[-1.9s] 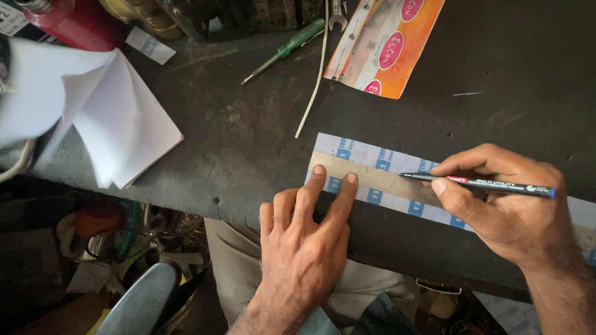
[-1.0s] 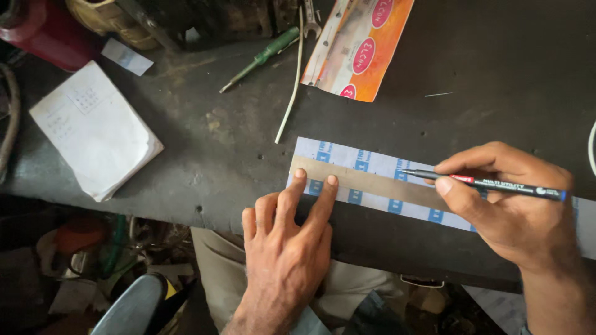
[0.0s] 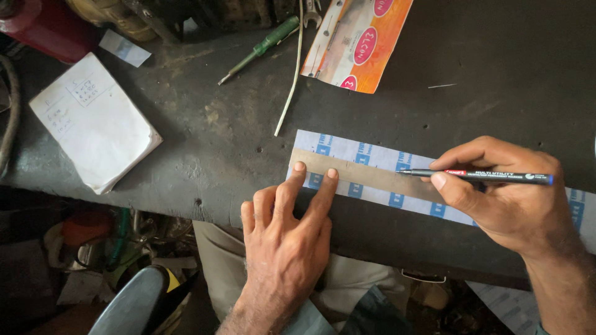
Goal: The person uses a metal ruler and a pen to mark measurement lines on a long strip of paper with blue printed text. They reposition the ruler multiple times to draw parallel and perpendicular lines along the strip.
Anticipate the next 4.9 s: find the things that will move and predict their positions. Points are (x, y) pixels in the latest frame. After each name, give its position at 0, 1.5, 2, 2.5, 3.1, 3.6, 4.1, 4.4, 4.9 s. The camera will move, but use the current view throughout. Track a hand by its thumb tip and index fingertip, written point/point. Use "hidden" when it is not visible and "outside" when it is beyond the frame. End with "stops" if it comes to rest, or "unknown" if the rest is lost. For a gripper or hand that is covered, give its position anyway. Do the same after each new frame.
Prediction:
black marker pen with blue end: (477, 176) (477, 178) (475, 176) (491, 169) (499, 186) (498, 185) (508, 182) (497, 183) (498, 183)
right hand: (438, 179)/(444, 172) (435, 177)/(443, 172) (434, 177)/(440, 172) (449, 165)/(451, 156) (460, 186)/(461, 176) (459, 185)/(461, 177) (465, 182)/(465, 178) (459, 185)/(460, 179) (459, 184)/(460, 178)

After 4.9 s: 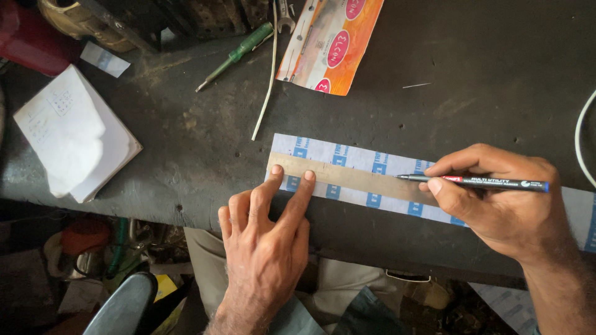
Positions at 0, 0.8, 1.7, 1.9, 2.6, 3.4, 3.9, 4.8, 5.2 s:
black marker pen with blue end: (474, 181) (484, 176) (496, 186) (502, 185) (498, 185) (512, 177) (523, 191) (523, 189) (524, 186)
right hand: (435, 184)/(438, 178) (444, 179)/(443, 173) (459, 189)/(458, 179) (465, 188)/(464, 180) (459, 190)/(460, 182) (475, 182)/(471, 175) (487, 181)/(482, 177) (490, 194)/(484, 182) (486, 189)/(484, 181)

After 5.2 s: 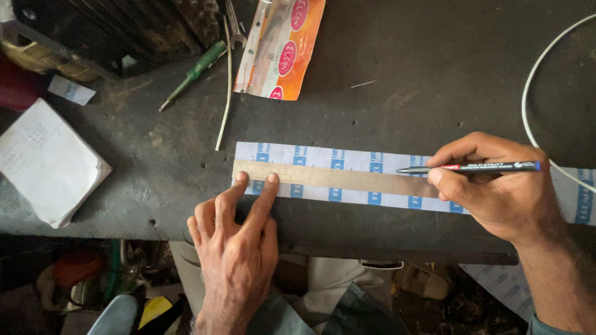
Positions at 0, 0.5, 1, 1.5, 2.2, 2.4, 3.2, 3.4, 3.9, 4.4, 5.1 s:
black marker pen with blue end: (469, 168) (467, 169) (488, 166) (483, 178) (490, 174) (489, 174) (489, 174) (488, 173) (518, 180) (523, 176) (518, 177)
right hand: (436, 175)/(435, 168) (435, 178)/(435, 169) (457, 166)/(454, 161) (450, 181)/(450, 175) (456, 179)/(456, 174) (456, 179)/(455, 173) (454, 178)/(454, 174) (455, 179)/(455, 175) (478, 176)/(482, 167) (485, 175)/(483, 171) (481, 177)/(481, 175)

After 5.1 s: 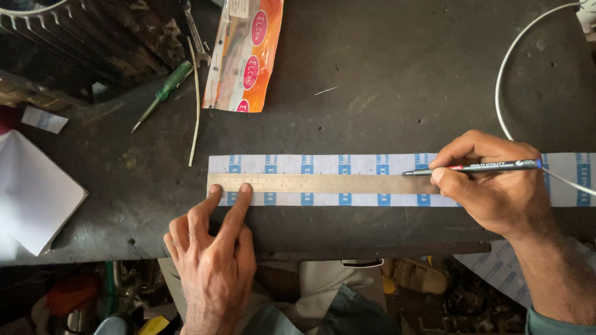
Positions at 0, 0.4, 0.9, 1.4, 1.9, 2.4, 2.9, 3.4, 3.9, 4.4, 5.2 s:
black marker pen with blue end: (472, 168) (472, 167) (491, 165) (496, 169) (496, 169) (503, 168) (505, 171) (499, 169) (500, 170) (499, 170) (505, 178)
right hand: (439, 171)/(440, 169) (440, 170)/(441, 169) (461, 162)/(458, 159) (467, 168)/(464, 164) (468, 171)/(463, 167) (470, 168)/(468, 167) (472, 172)/(470, 170) (467, 172)/(465, 170) (467, 175)/(464, 173) (466, 174)/(463, 172) (474, 169)/(464, 161)

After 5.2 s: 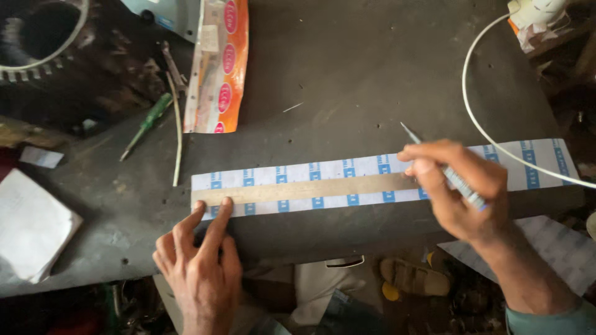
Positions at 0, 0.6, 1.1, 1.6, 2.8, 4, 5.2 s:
metal ruler: (305, 190) (293, 213) (333, 173) (375, 182) stops
black marker pen with blue end: (446, 168) (405, 244) (406, 262) (426, 268) (452, 173) (448, 174) (433, 167)
left hand: (224, 243)/(226, 206) (226, 236)/(223, 204) (353, 225)/(347, 192) (381, 219)/(364, 154) stops
right hand: (420, 163)/(412, 157) (379, 247)/(385, 226) (369, 258)/(390, 242) (396, 257)/(406, 242) (432, 159)/(435, 149) (416, 169)/(415, 164) (404, 163)/(404, 157)

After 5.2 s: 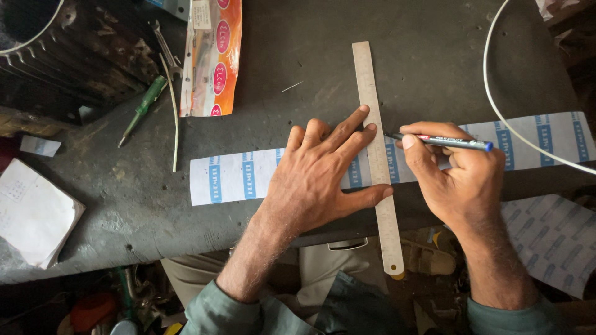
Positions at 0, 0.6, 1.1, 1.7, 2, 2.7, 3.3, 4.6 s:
metal ruler: (377, 157) (377, 158) (378, 159) (353, 169) stops
black marker pen with blue end: (441, 140) (449, 157) (456, 156) (456, 149) (457, 146) (454, 150) (426, 145) (417, 139)
left hand: (390, 199)/(367, 132) (392, 198)/(367, 133) (390, 198)/(367, 133) (363, 206)/(343, 140) (369, 203)/(347, 126) stops
right hand: (410, 138)/(410, 132) (419, 154)/(414, 164) (428, 155)/(420, 156) (425, 145)/(420, 143) (425, 143)/(421, 143) (421, 143)/(418, 145) (396, 146)/(398, 145) (385, 140)/(388, 133)

